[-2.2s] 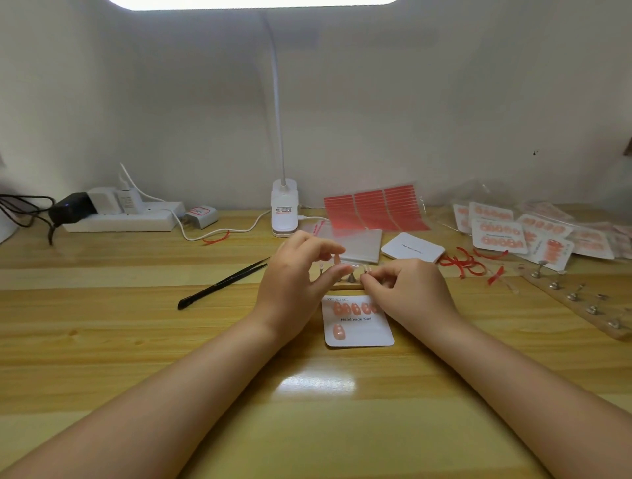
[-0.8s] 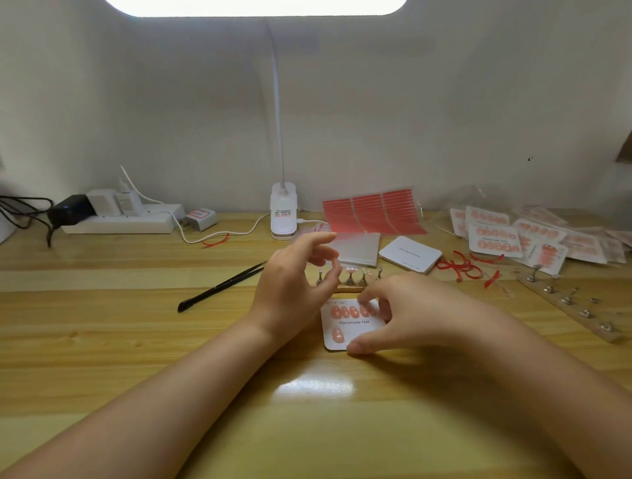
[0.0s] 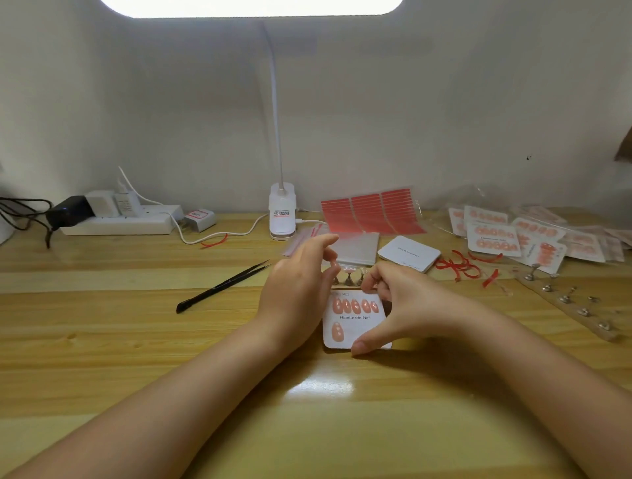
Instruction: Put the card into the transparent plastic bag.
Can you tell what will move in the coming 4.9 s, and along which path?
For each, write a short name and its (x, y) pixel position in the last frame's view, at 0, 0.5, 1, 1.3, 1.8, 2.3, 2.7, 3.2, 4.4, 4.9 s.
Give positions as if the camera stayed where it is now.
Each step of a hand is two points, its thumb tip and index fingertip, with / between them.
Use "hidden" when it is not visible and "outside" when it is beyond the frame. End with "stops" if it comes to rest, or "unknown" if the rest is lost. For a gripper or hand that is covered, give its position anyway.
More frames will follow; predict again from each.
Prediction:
white nail display card: (355, 319) (343, 276) (368, 234) (379, 229) (381, 227) (380, 228) (381, 221) (370, 236) (353, 327) (353, 327)
pink press-on nail: (333, 264) hidden hidden hidden (366, 228) (367, 236) (368, 241) hidden (345, 339) (345, 339)
left hand: (338, 264)/(337, 230) (315, 234)/(310, 208) (311, 207)/(299, 183) (335, 213)/(324, 178) (364, 231)/(348, 185) (358, 233)/(350, 184) (361, 223)/(331, 197) (361, 247)/(340, 216) (319, 280)/(317, 234) (341, 293)/(334, 233)
right hand: (354, 353)/(363, 291) (337, 294)/(367, 228) (367, 238)/(362, 230) (378, 229)/(373, 224) (378, 223)/(372, 217) (378, 223)/(374, 221) (379, 218)/(373, 212) (369, 233)/(365, 229) (354, 274)/(373, 265) (361, 275)/(362, 281)

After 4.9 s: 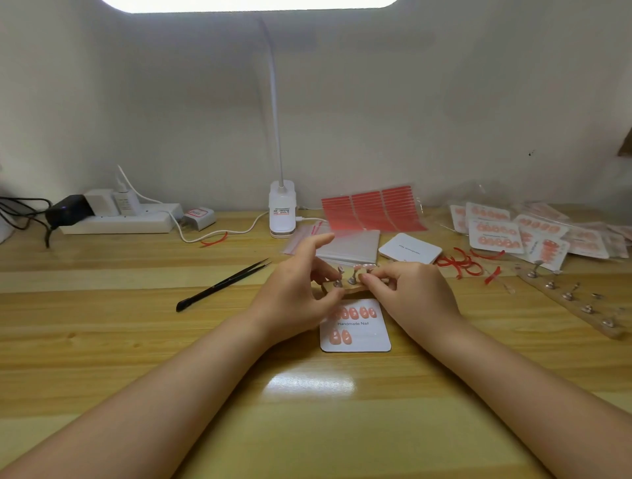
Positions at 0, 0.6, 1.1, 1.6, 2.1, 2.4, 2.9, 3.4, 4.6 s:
wooden strip with metal nail stands: (350, 287) (342, 255) (346, 282) (355, 285) stops
pink press-on nail: hidden (410, 233) (375, 248) (357, 261) (353, 267) (352, 266) (353, 267) hidden hidden
small metal nail stand: hidden (409, 240) (373, 257) (357, 269) (356, 273) (355, 273) (356, 274) (365, 263) hidden
left hand: (342, 291)/(334, 231) (314, 257)/(295, 217) (333, 281)/(319, 224) (354, 277)/(348, 227) (349, 267)/(349, 229) (351, 271)/(344, 227) (353, 275)/(341, 238) (332, 260)/(323, 228) (358, 286)/(349, 239)
right hand: (362, 273)/(363, 279) (402, 238)/(399, 248) (373, 255)/(369, 257) (360, 272)/(355, 262) (357, 274)/(352, 269) (354, 276)/(351, 272) (354, 276)/(352, 274) (362, 269)/(362, 272) (351, 272)/(350, 281)

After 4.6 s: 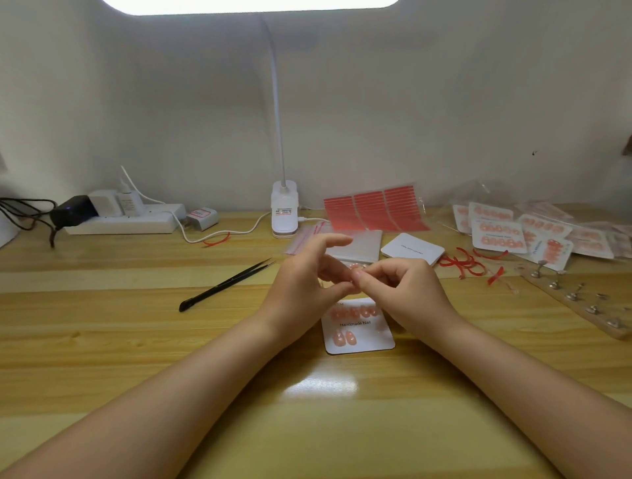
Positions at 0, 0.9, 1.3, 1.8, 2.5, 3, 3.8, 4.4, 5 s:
white nail display card: (357, 325) (357, 325) (352, 328) (348, 316) (337, 292) (365, 227) (365, 226) (367, 219) (360, 218)
pink press-on nail: (351, 338) (351, 338) (343, 339) (339, 331) (330, 310) (350, 243) (351, 241) (353, 240) hidden
pink press-on nail: hidden (346, 265) hidden hidden (333, 250) hidden hidden (366, 242) hidden
left hand: (360, 286)/(351, 239) (352, 268)/(341, 230) (349, 271)/(337, 230) (351, 276)/(350, 236) (330, 262)/(328, 231) (327, 229)/(319, 214) (362, 242)/(356, 240) (347, 224)/(341, 199) (361, 238)/(341, 211)
right hand: (353, 272)/(352, 282) (352, 299)/(371, 304) (362, 363)/(360, 300) (356, 347)/(356, 282) (342, 293)/(359, 283) (377, 239)/(372, 241) (379, 230)/(380, 240) (381, 225)/(376, 232) (377, 222)/(370, 229)

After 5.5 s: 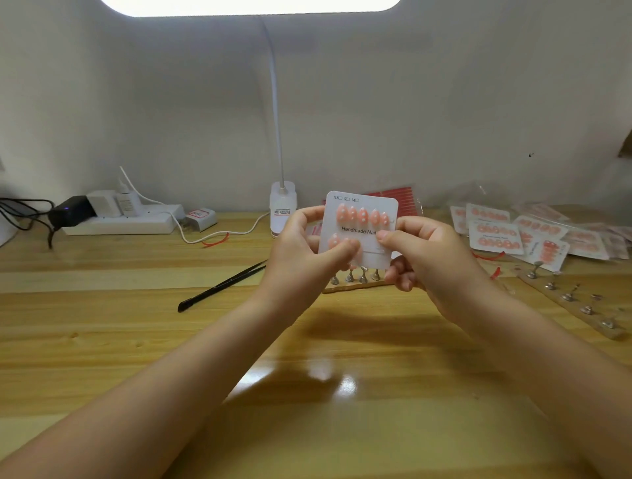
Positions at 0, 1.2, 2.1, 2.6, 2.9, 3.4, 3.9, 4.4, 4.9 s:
white nail display card: (358, 230) (349, 317) (346, 323) stops
pink press-on nail: hidden hidden hidden (364, 265) (360, 265) (356, 268) (354, 270) stops
small metal nail stand: (350, 277) (350, 277) (356, 274) (365, 271) (361, 271) hidden hidden hidden (352, 272)
left hand: (358, 241)/(337, 208) (315, 259)/(309, 235) (352, 294)/(349, 238) (331, 278)/(322, 229) (348, 273)/(339, 228) (351, 272)/(349, 236) (356, 271)/(342, 227) (355, 273)/(344, 230) (347, 266)/(342, 232)
right hand: (376, 233)/(370, 241) (358, 314)/(363, 275) (361, 274)/(361, 276) (363, 274)/(359, 275) (362, 272)/(356, 269) (355, 280)/(352, 271) (358, 279)/(352, 275) (353, 279)/(350, 278) (353, 276)/(352, 275)

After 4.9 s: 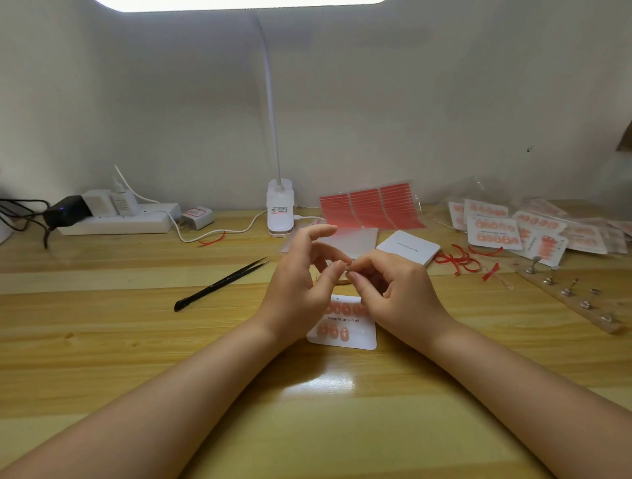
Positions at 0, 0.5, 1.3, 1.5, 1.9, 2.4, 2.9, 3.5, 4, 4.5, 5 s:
pink press-on nail: (347, 265) (345, 263) (344, 264) (335, 255) (306, 237) (314, 251) hidden hidden (350, 256) (349, 261) (345, 259)
small metal nail stand: (349, 270) (348, 269) (347, 268) (344, 264) (355, 260) (360, 260) (352, 269) (352, 275) stops
left hand: (344, 263)/(338, 229) (341, 257)/(331, 224) (338, 256)/(330, 226) (335, 252)/(327, 225) (305, 232)/(287, 212) (314, 250)/(302, 231) (322, 260)/(317, 242) (331, 261)/(326, 240) (348, 257)/(345, 218) (344, 260)/(347, 226) (341, 259)/(339, 234)
right hand: (350, 274)/(349, 272) (354, 273)/(352, 273) (355, 271)/(351, 271) (351, 268)/(348, 269) (360, 266)/(359, 268) (358, 269)/(361, 268) (348, 272)/(355, 280) (351, 275)/(359, 279) (351, 258)/(347, 273) (353, 265)/(352, 277) (346, 257)/(338, 262)

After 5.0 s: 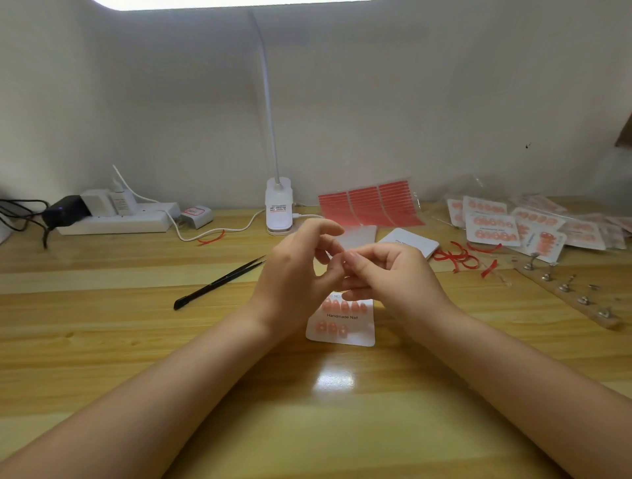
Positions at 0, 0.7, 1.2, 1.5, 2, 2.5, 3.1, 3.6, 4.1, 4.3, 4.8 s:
white nail display card: (341, 318) (341, 318) (341, 318) (341, 318) (341, 318) (341, 318) (341, 318) (341, 323) (341, 323) (342, 326) (334, 298)
pink press-on nail: (332, 329) (332, 329) (332, 329) (332, 329) (332, 329) (332, 329) (332, 329) (332, 334) (333, 334) (332, 336) (324, 316)
pink press-on nail: (343, 331) (343, 331) (343, 331) (343, 331) (343, 331) (343, 331) (343, 331) (343, 336) (344, 337) (343, 339) (335, 318)
pink press-on nail: (344, 257) (344, 248) (343, 249) (346, 248) (355, 237) (355, 241) (347, 237) (327, 240) (328, 254) (332, 256) hidden
left hand: (340, 257)/(337, 232) (342, 249)/(336, 234) (344, 253)/(339, 236) (346, 250)/(337, 220) (351, 243)/(336, 193) (350, 249)/(340, 190) (346, 241)/(324, 183) (327, 243)/(305, 201) (329, 256)/(308, 214) (332, 261)/(316, 217) (324, 254)/(312, 211)
right hand: (344, 254)/(336, 260) (348, 256)/(343, 247) (351, 262)/(342, 246) (354, 258)/(343, 243) (357, 235)/(352, 239) (349, 242)/(338, 257) (354, 246)/(351, 261) (352, 360)/(347, 300) (352, 354)/(359, 295) (356, 356)/(361, 301) (345, 333)/(353, 272)

